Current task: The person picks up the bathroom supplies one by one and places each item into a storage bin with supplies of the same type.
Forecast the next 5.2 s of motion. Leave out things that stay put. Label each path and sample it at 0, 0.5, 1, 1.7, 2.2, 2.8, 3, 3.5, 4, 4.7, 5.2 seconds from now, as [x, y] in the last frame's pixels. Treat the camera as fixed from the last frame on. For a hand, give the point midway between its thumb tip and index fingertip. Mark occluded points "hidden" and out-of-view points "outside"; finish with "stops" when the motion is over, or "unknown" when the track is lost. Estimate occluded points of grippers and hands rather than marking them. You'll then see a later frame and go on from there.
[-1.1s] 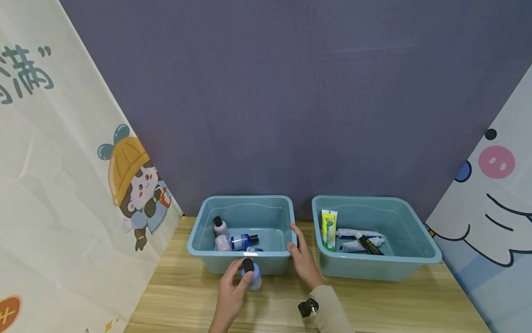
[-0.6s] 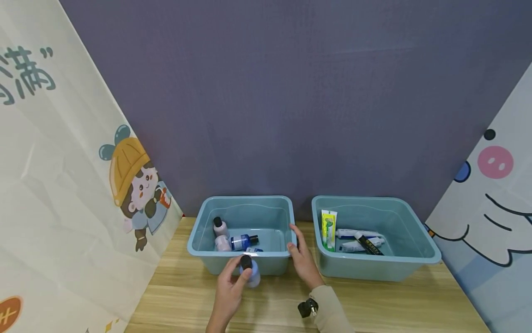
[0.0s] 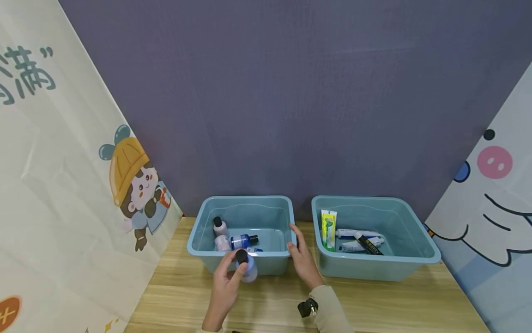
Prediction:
light blue bottle with black cap: [247, 265] [244, 261] [244, 256] [237, 243] [236, 235] [235, 223] [235, 219] [238, 212] [238, 206] stops
left hand: [247, 260] [245, 256] [244, 252] [236, 239] [237, 230] [235, 217] [237, 214] [240, 205] [240, 199] stops

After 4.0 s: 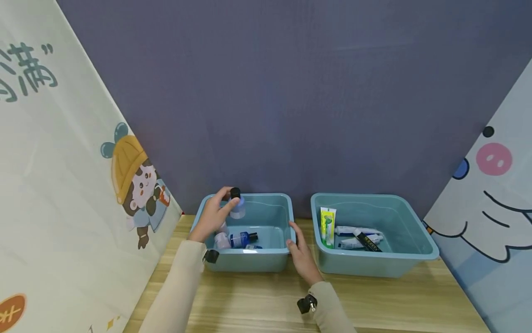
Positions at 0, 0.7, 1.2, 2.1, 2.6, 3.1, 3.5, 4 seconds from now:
light blue bottle with black cap: [237, 203] [235, 201] [236, 202] [235, 213] [233, 228] stops
left hand: [240, 196] [240, 193] [239, 194] [237, 208] [234, 207] [230, 209] [221, 209] [201, 220]

